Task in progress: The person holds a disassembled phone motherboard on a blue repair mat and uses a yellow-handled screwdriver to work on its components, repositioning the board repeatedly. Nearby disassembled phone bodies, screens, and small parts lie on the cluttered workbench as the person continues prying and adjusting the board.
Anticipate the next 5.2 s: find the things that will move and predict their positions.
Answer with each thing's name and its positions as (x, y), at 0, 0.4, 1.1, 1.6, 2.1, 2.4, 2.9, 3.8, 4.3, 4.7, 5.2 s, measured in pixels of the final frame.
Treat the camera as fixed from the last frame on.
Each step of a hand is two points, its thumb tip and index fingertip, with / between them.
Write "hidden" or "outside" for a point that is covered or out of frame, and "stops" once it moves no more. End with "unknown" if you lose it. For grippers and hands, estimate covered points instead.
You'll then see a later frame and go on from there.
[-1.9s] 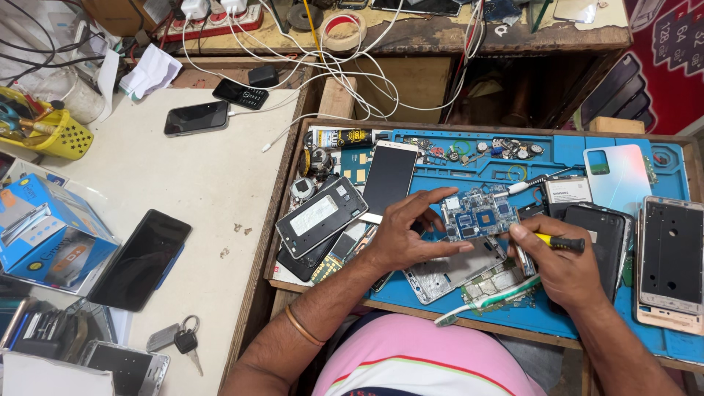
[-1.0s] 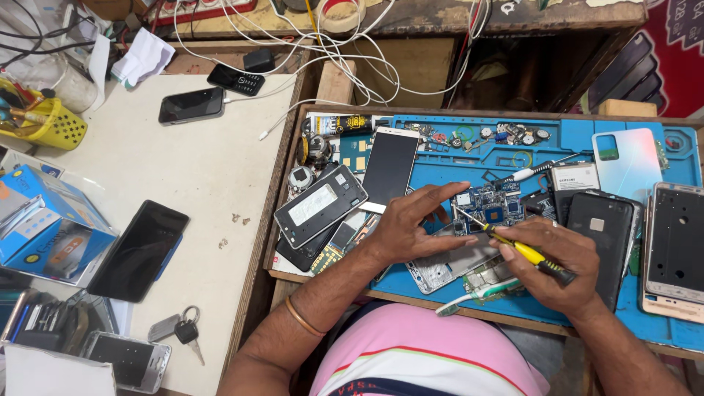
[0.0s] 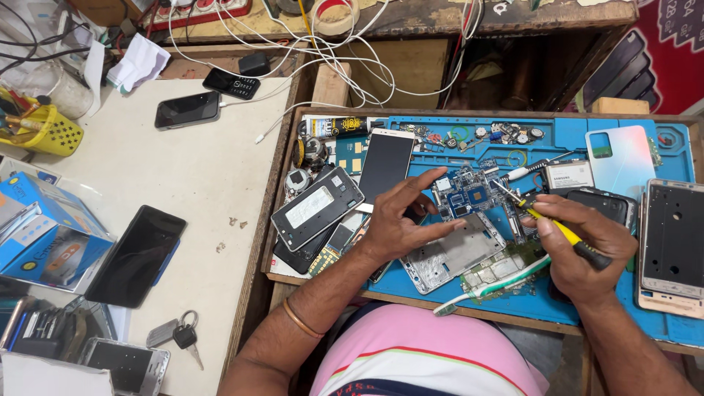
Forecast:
blue phone motherboard: (471, 192) (472, 196) (482, 200) stops
left hand: (458, 232)/(445, 170) (458, 236)/(446, 172) (455, 233)/(450, 175) (437, 198)/(446, 181) stops
right hand: (542, 224)/(538, 211) (542, 218)/(540, 204) (514, 221)/(503, 219) stops

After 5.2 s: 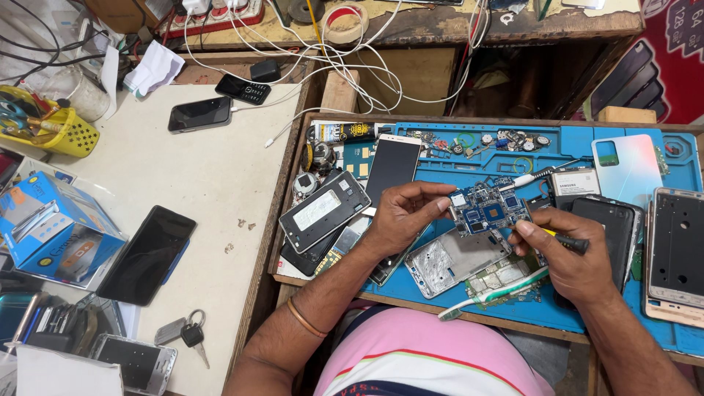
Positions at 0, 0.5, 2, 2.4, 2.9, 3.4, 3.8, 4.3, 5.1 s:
yellow-handled screwdriver: (552, 234) (551, 236) (521, 254) (516, 255) (561, 235) (563, 233) (581, 217) (517, 253) (519, 253)
left hand: (443, 205)/(452, 191) (443, 206)/(452, 192) (469, 243)/(459, 186) (467, 244)/(461, 189) (463, 238)/(452, 185) (465, 244)/(456, 190) (463, 240)/(451, 182) (467, 242)/(460, 185) (470, 247)/(464, 191)
right hand: (524, 228)/(513, 229) (525, 230)/(513, 231) (501, 253)/(502, 235) (499, 255)/(496, 240) (540, 233)/(541, 221) (546, 226)/(545, 218) (569, 211)/(566, 206) (504, 255)/(502, 235) (503, 255)/(500, 236)

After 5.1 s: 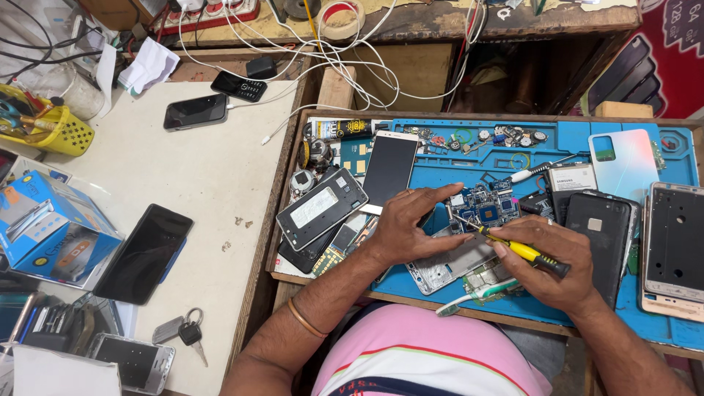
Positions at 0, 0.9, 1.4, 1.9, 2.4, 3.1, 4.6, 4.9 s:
yellow-handled screwdriver: (516, 247) (522, 248) (513, 246) (517, 249) (551, 235) (541, 227) (549, 228) (550, 228)
left hand: (467, 242)/(461, 186) (468, 240)/(457, 180) (467, 243)/(460, 185) (464, 241)/(459, 184) (464, 236)/(452, 176) (460, 236)/(452, 174) (436, 196)/(448, 181) (437, 196)/(450, 181)
right hand: (500, 249)/(497, 231) (505, 247)/(503, 229) (497, 249)/(494, 228) (501, 251)/(496, 234) (537, 232)/(532, 220) (516, 221)/(510, 212) stops

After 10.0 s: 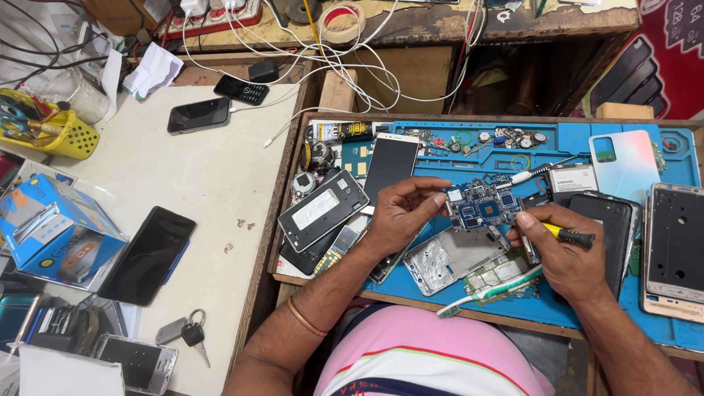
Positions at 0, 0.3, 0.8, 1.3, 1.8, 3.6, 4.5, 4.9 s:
left hand: (440, 202)/(448, 186) (441, 201)/(449, 185) (440, 202)/(448, 186) (440, 200)/(448, 184) (441, 200)/(449, 184) (467, 242)/(456, 179) stops

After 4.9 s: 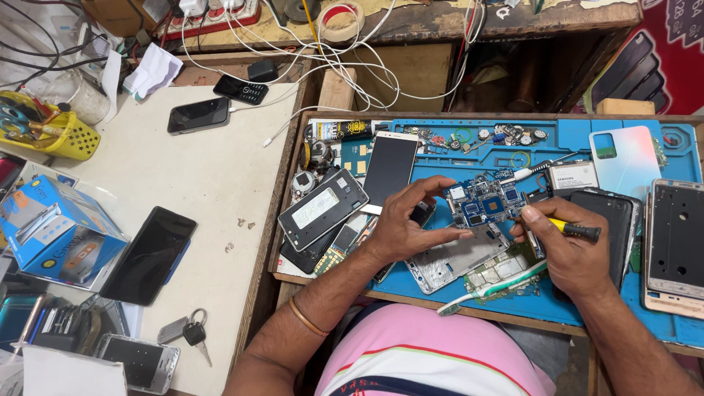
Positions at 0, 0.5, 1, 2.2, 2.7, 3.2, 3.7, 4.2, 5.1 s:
right hand: (528, 213)/(518, 217) (528, 214)/(518, 218) (529, 214)/(519, 217) (529, 213)/(518, 217) (530, 214)/(518, 219) (530, 215)/(518, 218) (529, 214)/(518, 218) (529, 215)/(518, 220) (539, 211)/(532, 202)

